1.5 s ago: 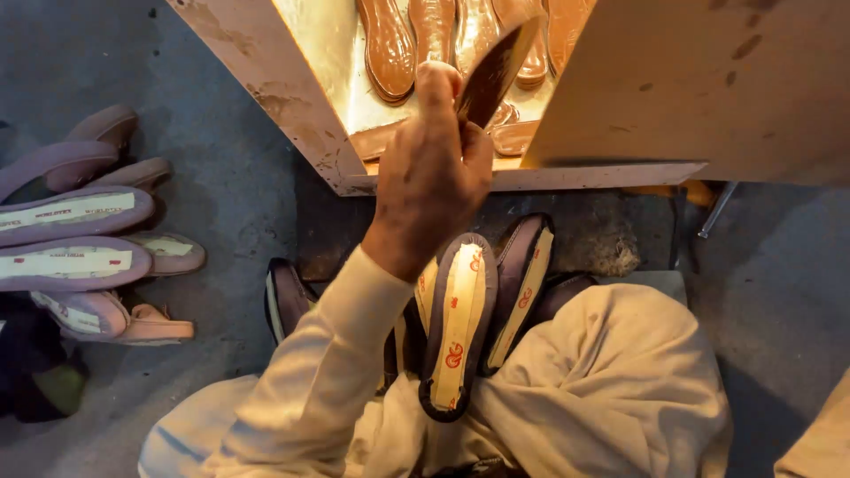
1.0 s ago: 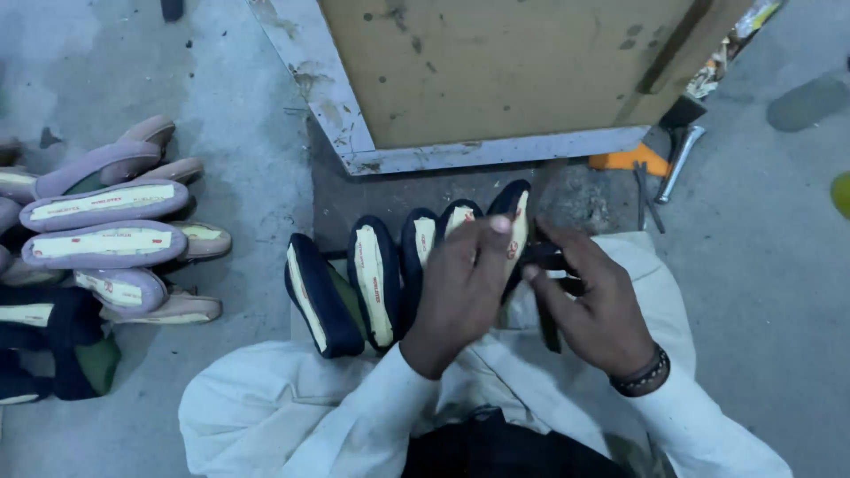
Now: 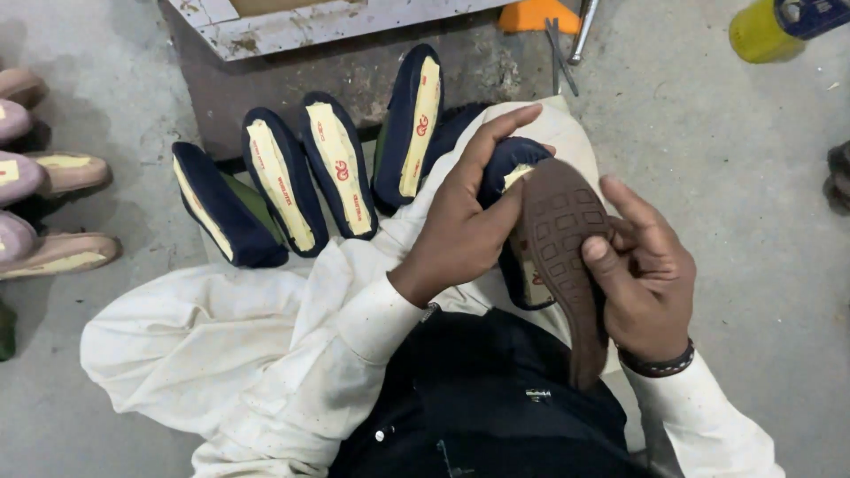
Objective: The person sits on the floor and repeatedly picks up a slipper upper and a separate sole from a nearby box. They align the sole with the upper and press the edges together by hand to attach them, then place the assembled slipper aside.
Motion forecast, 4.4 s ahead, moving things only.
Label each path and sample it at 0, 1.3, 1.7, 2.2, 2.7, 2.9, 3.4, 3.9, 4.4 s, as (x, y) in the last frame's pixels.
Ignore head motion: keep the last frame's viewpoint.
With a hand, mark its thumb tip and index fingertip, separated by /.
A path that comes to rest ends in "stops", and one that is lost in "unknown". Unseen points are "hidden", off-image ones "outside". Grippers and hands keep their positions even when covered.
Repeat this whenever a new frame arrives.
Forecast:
brown rubber sole: (568, 259) (556, 263) (546, 268) (599, 237) (561, 232) (549, 231) (538, 234) (538, 247) (528, 259)
navy slipper upper: (521, 219) (519, 218) (509, 220) (542, 220) (532, 217) (525, 217) (520, 219) (512, 229) (517, 219)
left hand: (539, 176)/(540, 127) (538, 175)/(554, 155) (532, 183)/(532, 165) (508, 299)/(493, 218) (501, 298)/(492, 226) (501, 295)/(492, 224) (499, 297)/(490, 226) (505, 301)/(490, 235) (533, 228)/(526, 164)
right hand: (594, 239)/(601, 194) (565, 241)/(584, 190) (555, 253)/(571, 191) (653, 206)/(698, 159) (606, 195)/(641, 160) (592, 192)/(624, 160) (573, 190)/(600, 156) (553, 212)/(582, 174) (539, 241)/(561, 234)

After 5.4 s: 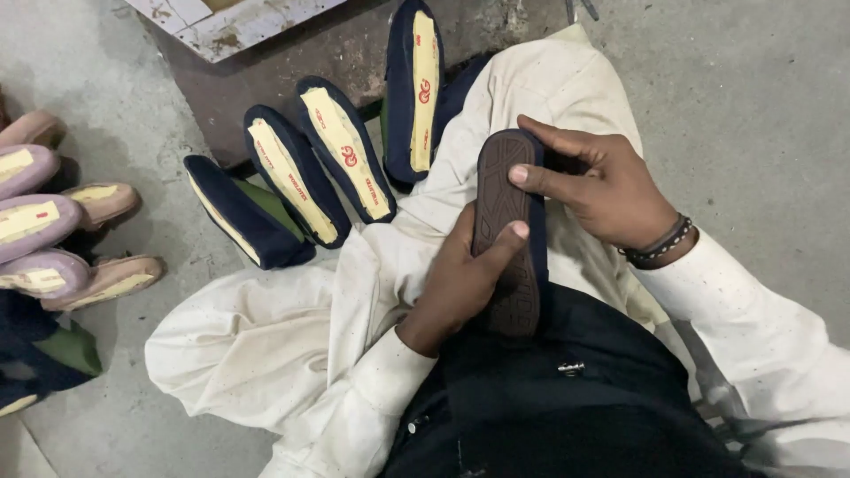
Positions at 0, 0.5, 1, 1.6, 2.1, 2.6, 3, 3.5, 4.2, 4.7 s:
brown rubber sole: (507, 228) (500, 225) (501, 176) (573, 209) (497, 227) (507, 233) (516, 235) (533, 253) (536, 239) (464, 176)
navy slipper upper: (534, 232) (529, 221) (534, 168) (562, 194) (517, 212) (522, 208) (522, 202) (533, 232) (525, 210) (443, 200)
left hand: (518, 222)/(506, 196) (532, 247)/(504, 210) (556, 215)/(515, 176) (534, 293)/(539, 180) (500, 226)/(479, 132) (531, 225)/(489, 157) (512, 212)/(500, 156) (487, 167)/(497, 179) (450, 132)/(479, 192) (389, 176)/(374, 113)
right hand: (520, 175)/(517, 119) (515, 215)/(527, 124) (538, 269)/(567, 184) (639, 219)/(671, 123) (545, 295)/(552, 234) (526, 252)/(556, 246) (512, 232)/(535, 193) (511, 194)/(526, 202) (495, 116)/(525, 177) (477, 317)/(461, 226)

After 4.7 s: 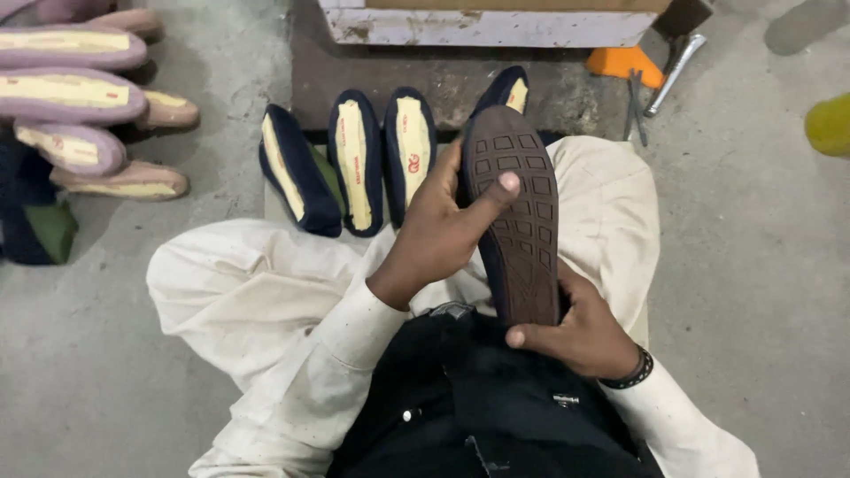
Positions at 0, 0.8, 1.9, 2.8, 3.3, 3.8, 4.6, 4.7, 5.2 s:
brown rubber sole: (515, 219) (264, 248) (77, 296) (77, 296) hidden hidden hidden hidden hidden
navy slipper upper: (489, 232) (224, 230) (73, 284) (73, 284) hidden hidden hidden hidden hidden
brown rubber sole: hidden hidden hidden hidden hidden (424, 15) (715, 199) (698, 234) (612, 280)
navy slipper upper: (502, 100) (502, 100) (502, 100) (502, 100) (502, 100) (502, 100) (511, 118) (525, 123) (586, 224)
brown board box door: (505, 5) (505, 5) (505, 5) hidden hidden hidden (423, 1) stops
left hand: (512, 179)/(500, 133) (35, 365)/(45, 317) (242, 193)/(230, 176) outside outside (434, 68)/(414, 54) (535, 112)/(506, 83) (551, 107)/(516, 28) (593, 184)/(624, 147)
right hand: (503, 334)/(510, 255) (75, 317)/(61, 287) (252, 185)/(252, 190) unknown

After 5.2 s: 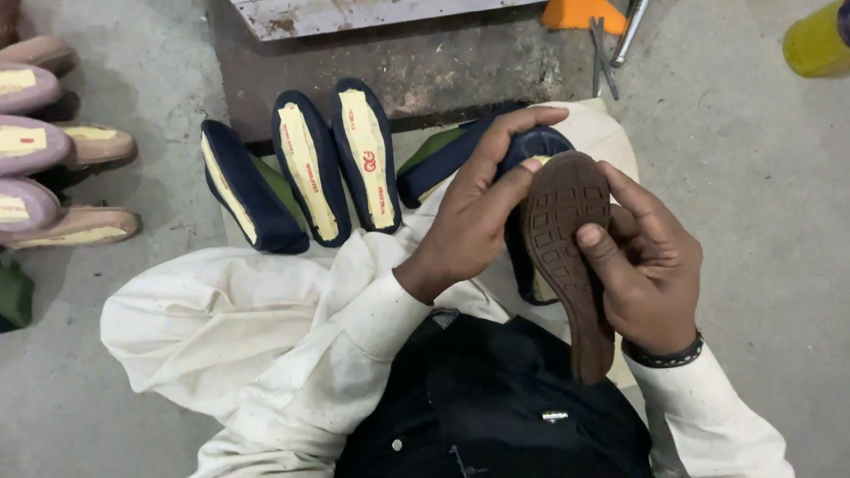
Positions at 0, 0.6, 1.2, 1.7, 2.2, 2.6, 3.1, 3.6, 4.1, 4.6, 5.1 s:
brown rubber sole: (574, 259) (583, 262) (577, 271) (664, 225) (605, 234) (585, 232) (573, 232) (572, 245) (563, 264) (567, 270) (536, 268)
navy slipper upper: (534, 206) (541, 215) (535, 218) (583, 198) (580, 210) (567, 212) (557, 213) (561, 210) (560, 221) (565, 222) (565, 265)
left hand: (532, 163)/(560, 116) (573, 174)/(580, 137) (564, 178)/(572, 148) (525, 262)/(500, 224) (542, 304)/(533, 226) (534, 301)/(526, 226) (528, 304)/(525, 228) (591, 280)/(564, 160) (592, 263)/(582, 163) (581, 222)/(580, 170) (539, 160)/(562, 159)
right hand: (585, 232)/(607, 172) (590, 230)/(610, 172) (580, 240)/(596, 179) (707, 215)/(786, 158) (642, 203)/(691, 161) (615, 197)/(653, 160) (618, 193)/(639, 155) (585, 235)/(618, 200) (583, 243)/(603, 227) (580, 237)/(621, 217) (610, 178)/(578, 150)

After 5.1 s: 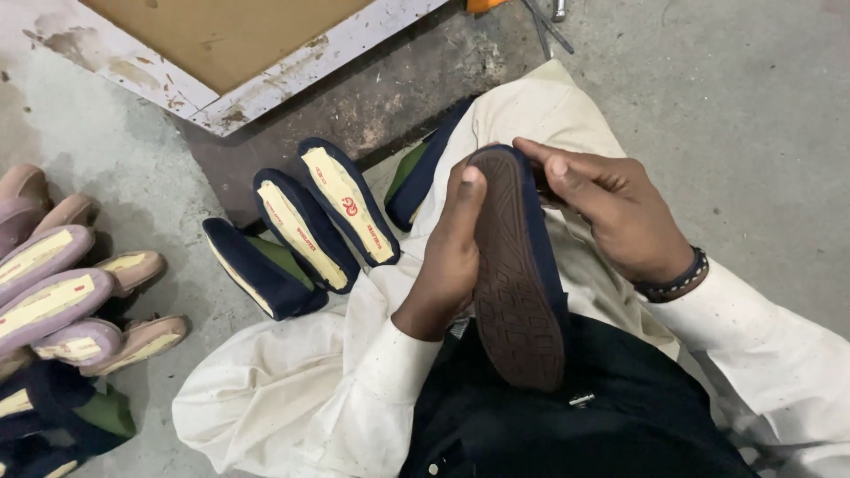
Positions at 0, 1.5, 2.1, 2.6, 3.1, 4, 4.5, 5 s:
brown rubber sole: (511, 272) (529, 249) (517, 251) (512, 259) (491, 273) (482, 238) (505, 272) (498, 276)
navy slipper upper: (542, 259) (544, 232) (534, 235) (539, 256) (518, 262) (511, 229) (523, 257) (519, 260)
left hand: (474, 171)/(506, 155) (536, 205)/(495, 202) (525, 194)/(486, 199) (477, 191)/(508, 196) (500, 270)/(482, 236) (552, 284)/(511, 236) (468, 250)/(452, 195) (512, 282)/(462, 210)
right hand: (549, 165)/(516, 143) (535, 234)/(552, 188) (513, 240)/(530, 185) (503, 199)/(520, 167) (536, 206)/(518, 222) (550, 309)/(545, 254) (571, 337)/(568, 270) (543, 319)/(554, 281)

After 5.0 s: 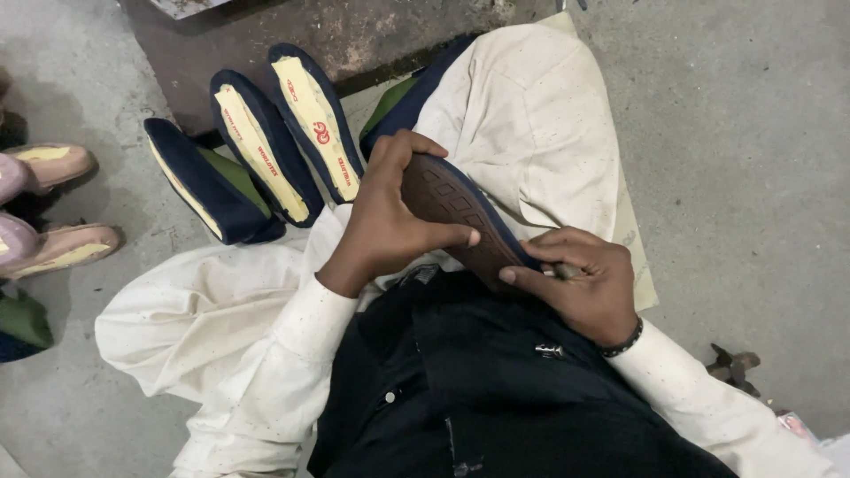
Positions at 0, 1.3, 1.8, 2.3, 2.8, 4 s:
brown rubber sole: (467, 228) (481, 241) (490, 247) (489, 273) outside hidden
navy slipper upper: (491, 215) (487, 212) (503, 204) (485, 250) outside outside
left hand: (481, 236)/(443, 153) (472, 196)/(474, 180) (420, 161)/(430, 134) (392, 143)/(433, 193) outside (173, 97)/(146, 71)
right hand: (503, 278)/(521, 242) (479, 216)/(502, 203) (515, 146)/(489, 146) (432, 116)/(471, 178) outside (155, 86)/(137, 78)

